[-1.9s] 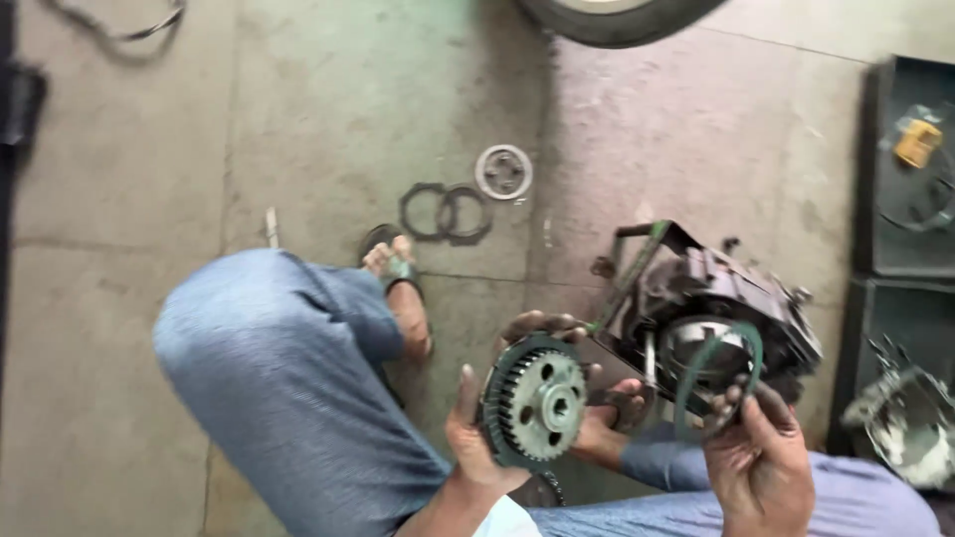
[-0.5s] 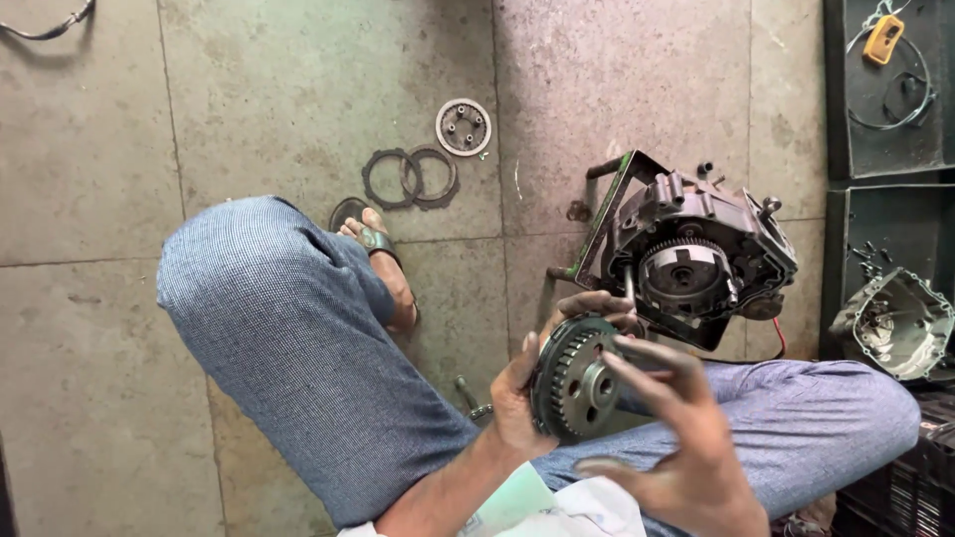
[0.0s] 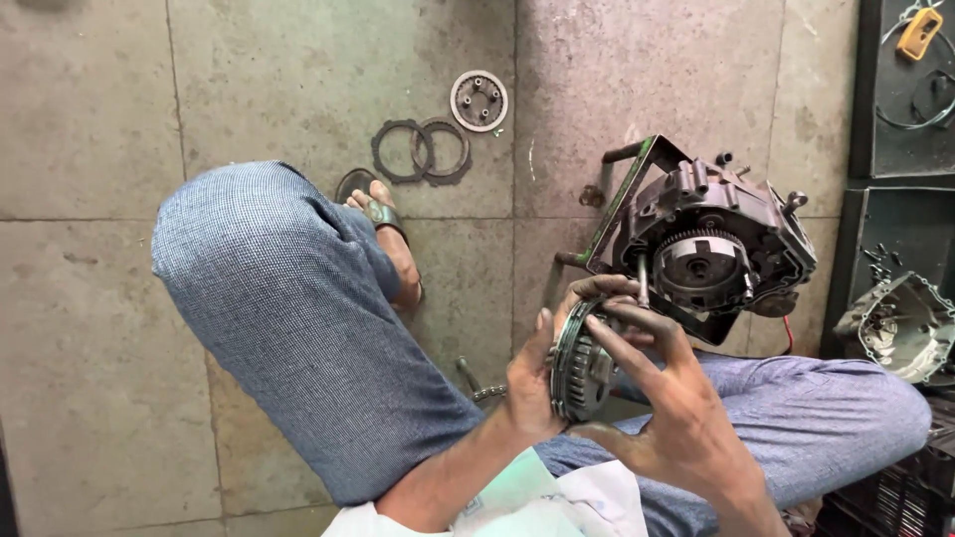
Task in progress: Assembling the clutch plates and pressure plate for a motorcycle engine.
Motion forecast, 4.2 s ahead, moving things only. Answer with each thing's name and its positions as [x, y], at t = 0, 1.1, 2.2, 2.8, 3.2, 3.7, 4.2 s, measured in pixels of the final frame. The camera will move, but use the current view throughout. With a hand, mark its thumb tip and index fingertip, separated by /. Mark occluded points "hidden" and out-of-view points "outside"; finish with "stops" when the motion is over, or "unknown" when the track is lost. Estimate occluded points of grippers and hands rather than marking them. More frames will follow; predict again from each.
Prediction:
toothed metal clutch hub with stacked plates: [585, 362] [587, 340] [495, 313] [558, 340] [582, 354] stops
smooth steel clutch ring: [576, 361] [578, 341] [492, 313] hidden hidden hidden hidden
dark tabbed friction ring: [401, 151] [401, 151] [420, 173] [576, 353] [589, 352] [603, 344] [581, 343]
left hand: [537, 309]/[619, 285] [551, 287]/[606, 286] [396, 289]/[465, 243] [480, 294]/[567, 255] [499, 304]/[591, 269] [497, 306]/[590, 264] [515, 307]/[602, 275]
right hand: [575, 433]/[594, 325] [572, 411]/[549, 390] [439, 193]/[441, 179] [642, 362]/[632, 345] [627, 367]/[630, 349] [606, 394]/[625, 352] [552, 402]/[551, 336]

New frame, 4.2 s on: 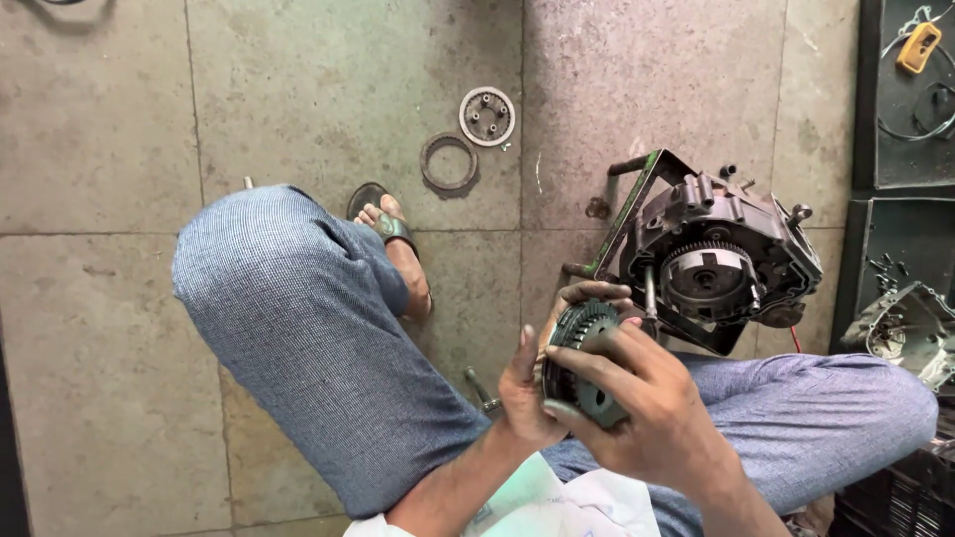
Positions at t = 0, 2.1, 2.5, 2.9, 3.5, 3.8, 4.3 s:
toothed metal clutch hub with stacked plates: [586, 362] hidden [502, 297] [540, 322] [545, 331] [550, 329] [554, 331]
dark tabbed friction ring: [582, 362] hidden [498, 297] hidden hidden hidden hidden
smooth steel clutch ring: [449, 163] [478, 181] [608, 182] [555, 324] [544, 330] stops
right hand: [556, 416]/[555, 351] [501, 197]/[501, 189] [656, 185]/[657, 171] [620, 324]/[616, 301] [614, 336]/[619, 309] [621, 339]/[625, 310] [569, 413]/[558, 270]

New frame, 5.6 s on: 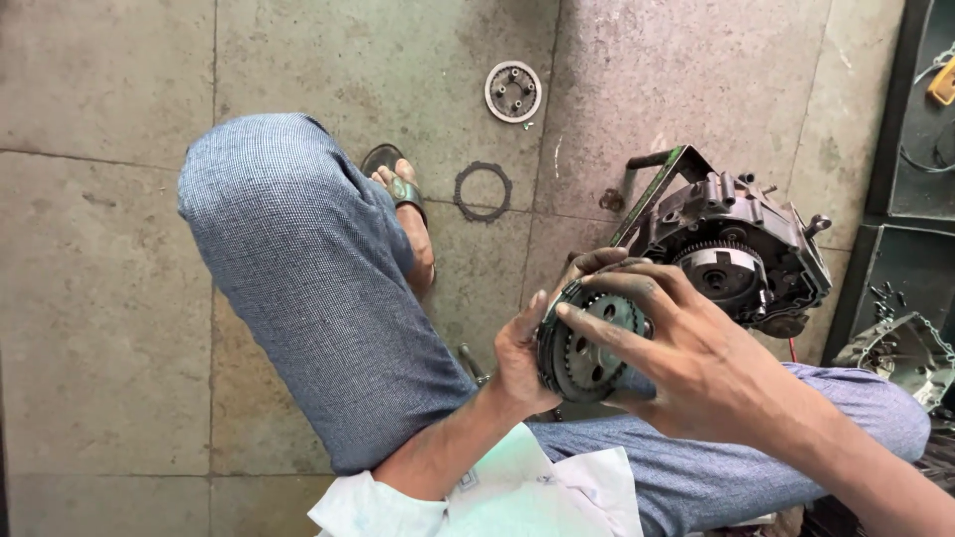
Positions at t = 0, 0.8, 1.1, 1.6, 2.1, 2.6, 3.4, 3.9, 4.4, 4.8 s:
smooth steel clutch ring: [597, 343] [597, 342] [601, 347] [602, 341] [668, 357] [606, 360] [595, 352] [593, 354] [591, 352] [589, 346]
left hand: [532, 287]/[615, 255] [538, 289]/[620, 257] [546, 288]/[630, 261] [546, 291]/[620, 251] [538, 291]/[615, 255] [532, 298]/[626, 264] [544, 309]/[627, 260] [541, 315]/[624, 256] [540, 337]/[618, 266] [536, 331]/[613, 274]
right hand: [614, 408]/[560, 310] [606, 407]/[574, 306] [612, 412]/[562, 316] [605, 412]/[573, 294] [629, 434]/[650, 292] [588, 414]/[667, 326] [580, 422]/[622, 290] [602, 411]/[632, 296] [635, 348]/[657, 318] [629, 340]/[647, 320]

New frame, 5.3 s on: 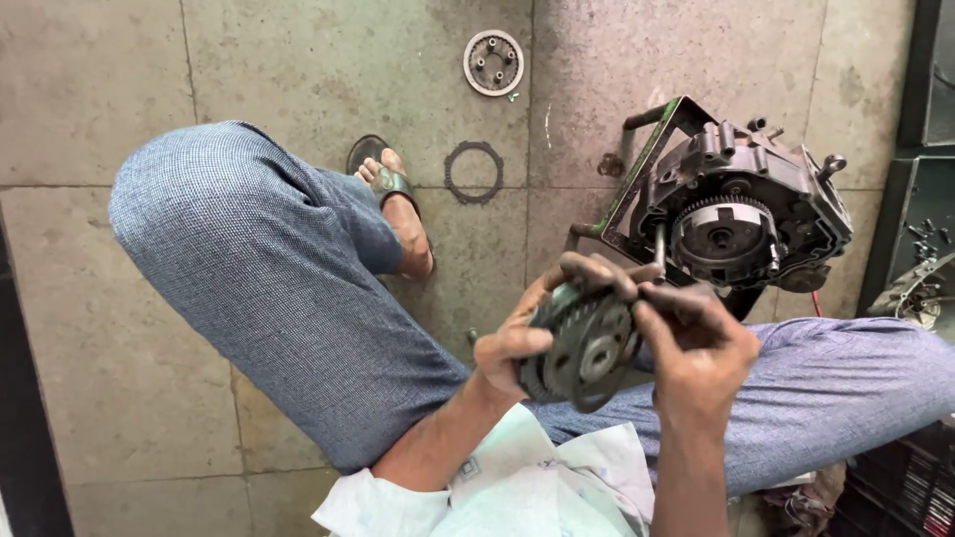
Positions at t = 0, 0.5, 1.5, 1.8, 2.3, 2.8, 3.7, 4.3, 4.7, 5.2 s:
toothed metal clutch hub with stacked plates: [579, 345] [574, 359] [569, 329] [559, 329] [555, 336] [559, 349] [576, 371] [576, 374] [580, 371] [591, 370]
smooth steel clutch ring: [612, 358] [582, 363] [574, 325] [565, 325] [560, 334] [566, 353] [593, 373] [593, 373] [591, 371] [602, 370]
left hand: [532, 341]/[600, 277] [526, 321]/[565, 317] [510, 271]/[540, 276] [500, 255]/[538, 280] [485, 264]/[525, 294] [505, 260]/[545, 298] [566, 302]/[622, 284] [569, 308]/[629, 290] [570, 303]/[630, 288] [552, 279]/[639, 253]
right hand: [639, 318]/[654, 298] [638, 331]/[655, 308] [589, 378]/[603, 369] [579, 378]/[589, 369] [587, 370]/[595, 370] [593, 379]/[607, 358] [531, 432]/[603, 314] [579, 388]/[614, 301] [586, 382]/[599, 319] [568, 385]/[606, 313]

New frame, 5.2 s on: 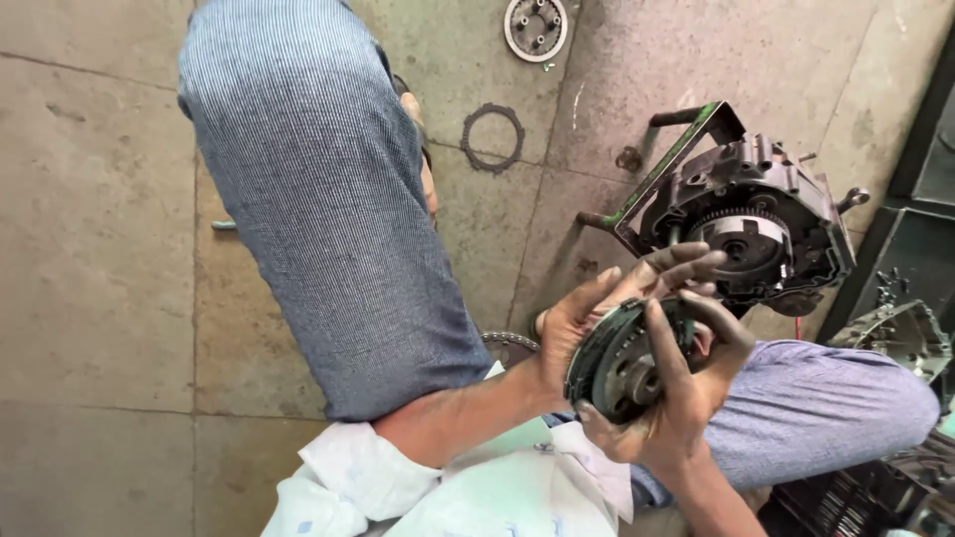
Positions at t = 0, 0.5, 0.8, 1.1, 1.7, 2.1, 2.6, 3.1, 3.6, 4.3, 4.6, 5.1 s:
toothed metal clutch hub with stacked plates: [624, 362] [633, 372] [645, 366] [650, 365] [639, 365] [641, 342] [655, 343] [654, 351] [662, 341] [654, 337] [650, 337] [646, 335]
smooth steel clutch ring: [636, 364] [644, 381] [656, 372] [659, 367] [641, 367] [763, 391] [699, 383] [654, 362] [667, 345] [662, 343] [657, 342] [654, 341]
left hand: [601, 264]/[692, 253] [627, 264]/[711, 283] [660, 309]/[722, 265] [664, 313]/[725, 280] [654, 307]/[717, 277] [648, 294]/[709, 264] [655, 287]/[712, 276] [655, 293]/[722, 266] [665, 300]/[720, 269] [660, 301]/[719, 255] [653, 295]/[719, 251] [651, 297]/[716, 251]
right hand: [595, 375]/[646, 308] [593, 415]/[668, 342] [628, 410]/[698, 322] [617, 410]/[691, 314] [610, 389]/[652, 322] [775, 432]/[838, 321] [710, 434]/[801, 368] [623, 420]/[727, 352] [640, 423]/[755, 317] [635, 385]/[716, 303] [622, 396]/[706, 282] [633, 391]/[687, 280]

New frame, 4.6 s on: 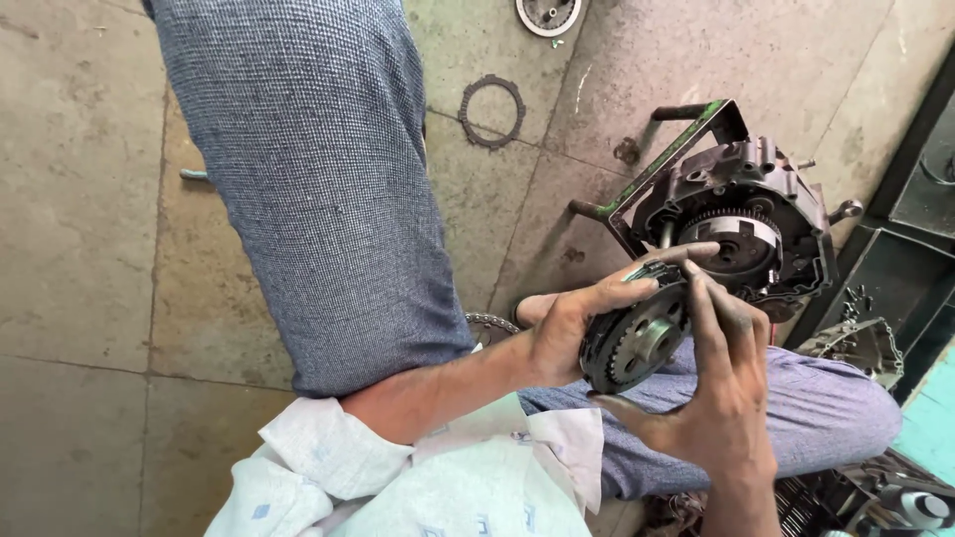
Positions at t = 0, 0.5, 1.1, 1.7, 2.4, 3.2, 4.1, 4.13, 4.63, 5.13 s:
toothed metal clutch hub with stacked plates: [637, 331] [633, 330] [629, 332] [642, 337] [615, 294] [512, 222] [611, 244] [610, 245] [618, 253] [614, 238]
smooth steel clutch ring: [643, 337] [640, 335] [635, 337] [630, 340] [615, 294] [512, 222] hidden hidden hidden hidden
dark tabbed friction ring: [491, 112] [491, 112] [491, 112] [491, 112] [491, 112] [494, 125] [627, 241] [628, 242] [632, 245] [620, 233]
left hand: [646, 287]/[711, 250] [643, 290]/[708, 251] [645, 291]/[707, 260] [621, 333]/[712, 248] [588, 274]/[662, 202] [437, 226]/[493, 193] [566, 213]/[623, 143] [568, 211]/[626, 147] [578, 217]/[640, 157] [536, 173]/[639, 151]
right hand: [601, 390]/[699, 279] [614, 386]/[680, 275] [599, 395]/[670, 279] [679, 334]/[700, 323] [680, 287]/[665, 279] [467, 143]/[505, 110] [584, 341]/[680, 171] [587, 338]/[683, 170] [591, 342]/[678, 172] [665, 314]/[690, 281]

